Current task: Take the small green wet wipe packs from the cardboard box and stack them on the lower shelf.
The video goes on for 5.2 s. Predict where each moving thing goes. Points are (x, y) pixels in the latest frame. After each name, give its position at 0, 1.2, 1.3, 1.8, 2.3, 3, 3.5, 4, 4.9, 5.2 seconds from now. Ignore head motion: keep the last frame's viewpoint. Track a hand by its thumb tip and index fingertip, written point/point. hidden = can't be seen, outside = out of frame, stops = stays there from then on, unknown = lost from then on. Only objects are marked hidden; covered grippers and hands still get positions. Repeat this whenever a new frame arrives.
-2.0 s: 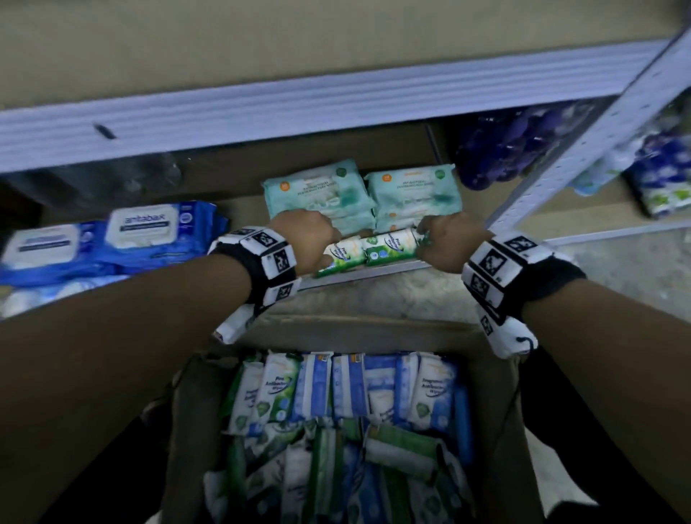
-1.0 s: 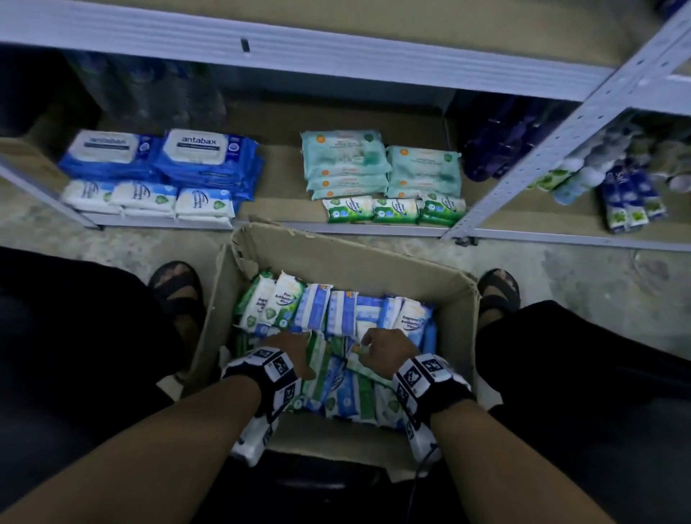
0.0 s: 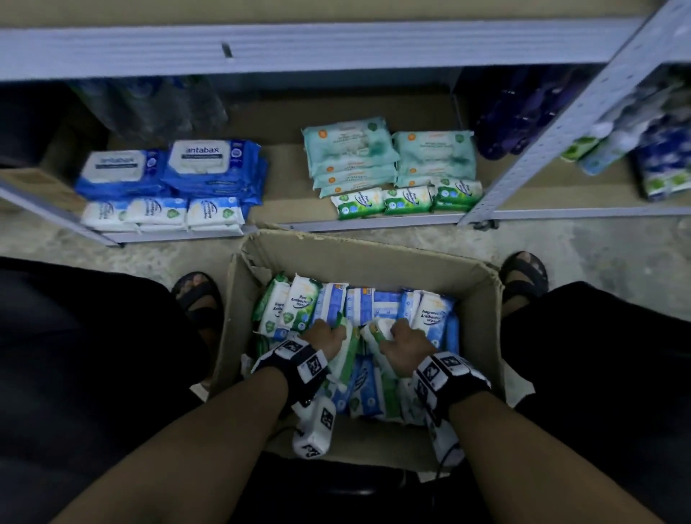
small green wipe pack: (343, 351) (342, 305) (345, 306) (349, 290) (368, 209) (364, 197) (368, 201) (362, 195) (357, 198) (357, 198)
small green wipe pack: (380, 344) (396, 303) (394, 300) (399, 299) (430, 215) (407, 201) (403, 202) (410, 194) stops
left hand: (346, 326)/(328, 340) (360, 298)/(335, 302) (362, 303)/(337, 301) (364, 317)/(339, 279) (363, 234)/(361, 188) (363, 202)/(361, 179) (366, 211)/(357, 190) (350, 191)/(353, 173) (256, 298)/(222, 266) (240, 308)/(231, 286)
right hand: (378, 338)/(397, 332) (399, 288)/(399, 283) (392, 293)/(401, 285) (389, 299)/(401, 294) (430, 195)/(453, 203) (429, 182)/(441, 179) (429, 202)/(430, 203) (434, 202)/(437, 186) (489, 297)/(518, 276) (487, 334)/(491, 333)

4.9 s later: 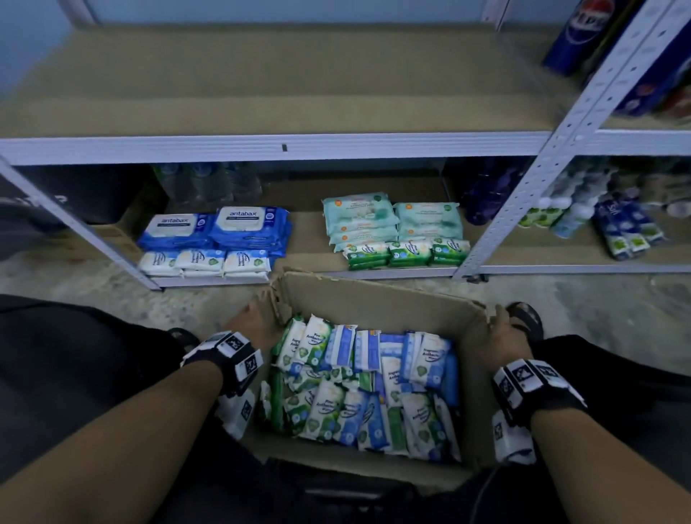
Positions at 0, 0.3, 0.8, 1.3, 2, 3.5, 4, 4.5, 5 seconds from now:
open cardboard box: (365, 378) (366, 377) (350, 371) (320, 351) (325, 365) (315, 367) stops
small green wipe pack: hidden hidden hidden hidden hidden hidden hidden (383, 333) (378, 320)
small blue wipe pack: (429, 360) (429, 360) (429, 360) (429, 360) (429, 360) (366, 340) (374, 338) (332, 368) (329, 367)
left hand: (281, 325)/(255, 299) (267, 334)/(260, 317) (237, 344)/(239, 327) (211, 342)/(204, 312) (208, 356)/(200, 348) (356, 363)/(346, 327) (347, 351)/(342, 330) (318, 364)/(298, 359) (308, 336)/(294, 341)
right hand: (477, 328)/(501, 311) (479, 362)/(483, 362) (444, 333)/(449, 335) (407, 324)/(413, 305) (425, 335)/(430, 304) (357, 349)/(383, 317) (381, 350)/(387, 329) (321, 382)/(337, 354) (380, 349)/(379, 341)

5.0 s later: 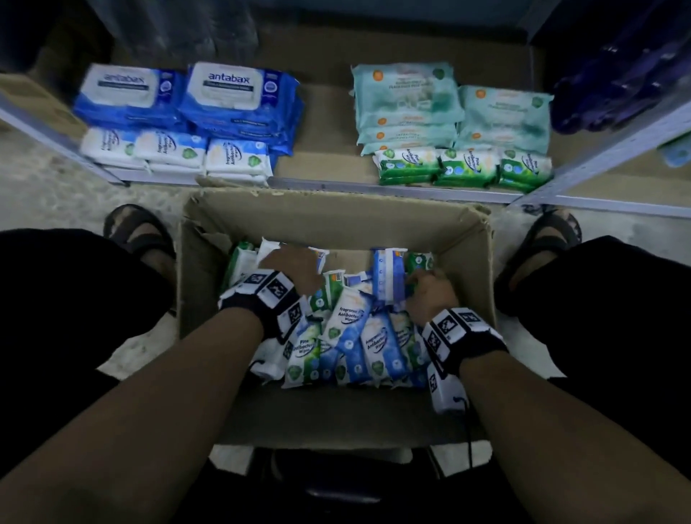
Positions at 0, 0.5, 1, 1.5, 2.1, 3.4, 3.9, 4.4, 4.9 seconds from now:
small green wipe pack: (419, 266) (417, 266) (415, 266) (392, 285) (384, 274) (455, 326) (425, 330) (408, 312) (431, 282)
small green wipe pack: hidden hidden hidden hidden (386, 326) (385, 292) (394, 292) (384, 301) (413, 276)
small blue wipe pack: (389, 274) (391, 270) (390, 273) (344, 269) hidden hidden hidden (351, 271) (351, 271)
left hand: (322, 274)/(304, 282) (394, 288)/(373, 266) (390, 292)/(385, 280) (349, 280)/(329, 273) (402, 268)/(382, 272) (397, 296)/(370, 273) (410, 298)/(415, 296) (418, 303)/(391, 291) (434, 276)/(414, 280)
right hand: (412, 298)/(411, 285) (407, 292)/(437, 261) (418, 288)/(426, 270) (392, 299)/(392, 275) (377, 296)/(384, 263) (466, 289)/(464, 290) (441, 299)/(435, 299) (484, 285)/(486, 270) (494, 275)/(482, 271)

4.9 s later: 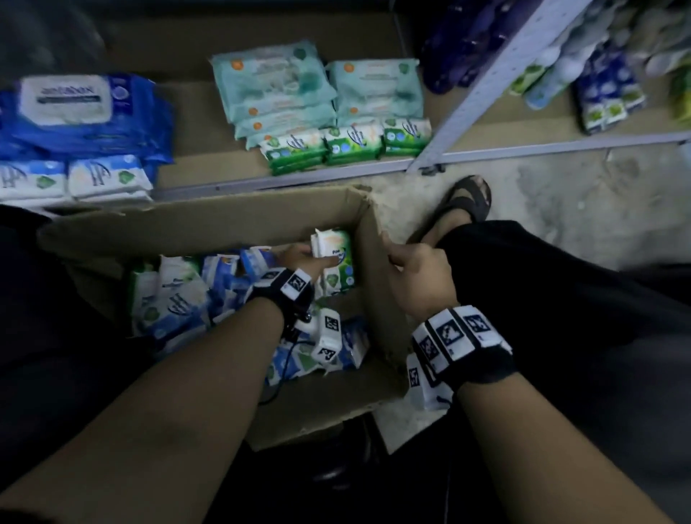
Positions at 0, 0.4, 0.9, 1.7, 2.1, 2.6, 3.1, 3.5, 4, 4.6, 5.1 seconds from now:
open cardboard box: (238, 313) (238, 303) (223, 321) (230, 325) stops
small green wipe pack: hidden hidden hidden hidden hidden hidden hidden (306, 320) (330, 321) (335, 330) (341, 334)
small blue wipe pack: hidden hidden hidden hidden (291, 286) (214, 271) stops
left hand: (339, 255)/(319, 263) (351, 250)/(339, 250) (314, 268)/(310, 250) (276, 329)/(282, 310) (260, 303)/(256, 302) (136, 305)/(131, 292) (225, 312)/(243, 302) (258, 332)/(282, 323) (295, 354)/(293, 344) (303, 354)/(293, 342) (277, 340)/(288, 332)
right hand: (376, 244)/(371, 241) (384, 261)/(379, 234) (385, 269)/(376, 234) (334, 354)/(337, 341) (309, 286)/(309, 280) (219, 292)/(223, 268) (293, 289)/(299, 293) (301, 310)/(312, 304) (334, 305)/(346, 290) (339, 316)/(349, 298) (347, 325)/(359, 303)

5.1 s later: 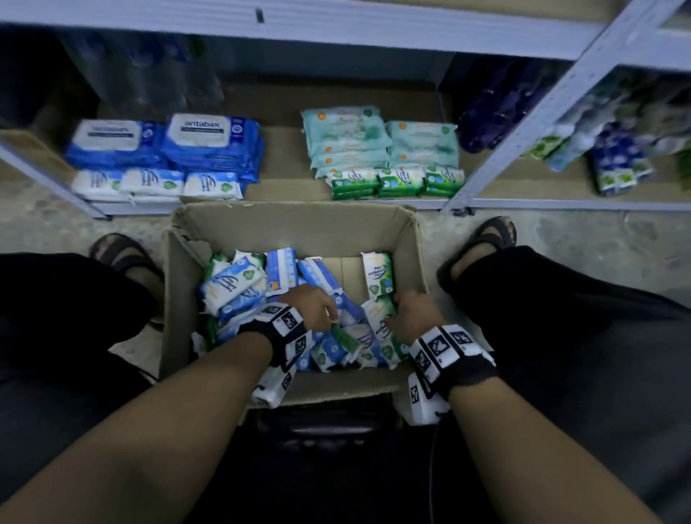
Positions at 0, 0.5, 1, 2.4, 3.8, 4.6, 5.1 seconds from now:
open cardboard box: (297, 303) (297, 303) (297, 303) (297, 303) (297, 303) (291, 303) (293, 288)
small green wipe pack: (382, 324) (424, 316) (422, 314) (378, 264) (369, 266) (348, 280) (355, 268)
small green wipe pack: (348, 341) (352, 344) (348, 348) (346, 254) (351, 261) (334, 277) hidden
left hand: (329, 323)/(337, 319) (343, 338)/(359, 331) (346, 335)/(347, 332) (345, 273)/(351, 256) (370, 257)/(366, 254) (351, 278)/(333, 290) (364, 266)/(340, 267)
right hand: (389, 316)/(399, 301) (427, 306)/(443, 295) (420, 303)/(438, 291) (386, 264)/(392, 253) (379, 256)/(391, 255) (421, 273)/(415, 266) (427, 275)/(421, 263)

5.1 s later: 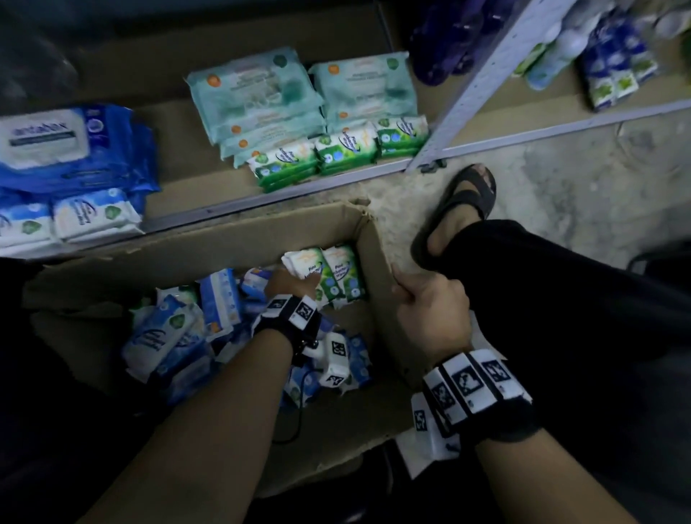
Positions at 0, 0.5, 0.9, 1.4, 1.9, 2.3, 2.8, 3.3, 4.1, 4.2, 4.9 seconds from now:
open cardboard box: (227, 346) (224, 339) (227, 338) (220, 349) (232, 369) stops
small green wipe pack: (312, 274) (307, 277) (311, 281) (310, 279) (303, 286) stops
small blue wipe pack: (220, 303) (220, 303) (220, 303) (220, 303) (220, 303) (220, 303) (220, 303) (216, 318) (147, 315) stops
small blue wipe pack: (343, 363) (343, 363) (343, 363) (343, 363) (343, 363) (342, 372) (328, 358) (289, 309) (232, 312) stops
left hand: (322, 271)/(295, 274) (310, 277)/(279, 281) (323, 290)/(306, 291) (315, 295)/(294, 296) (304, 329)/(289, 313) (293, 347)/(285, 314) (273, 336)/(271, 328) (174, 311)/(178, 304) (169, 386)/(160, 392) (182, 402)/(173, 400) (203, 412)/(193, 415)
right hand: (397, 290)/(386, 271) (397, 286)/(389, 266) (397, 287)/(389, 266) (391, 287)/(386, 264) (331, 332)/(341, 339) (339, 351)/(351, 329) (320, 378)/(332, 336) (291, 307)/(312, 298) (260, 323)/(257, 313) (238, 365)/(235, 367) (250, 400)/(225, 356)

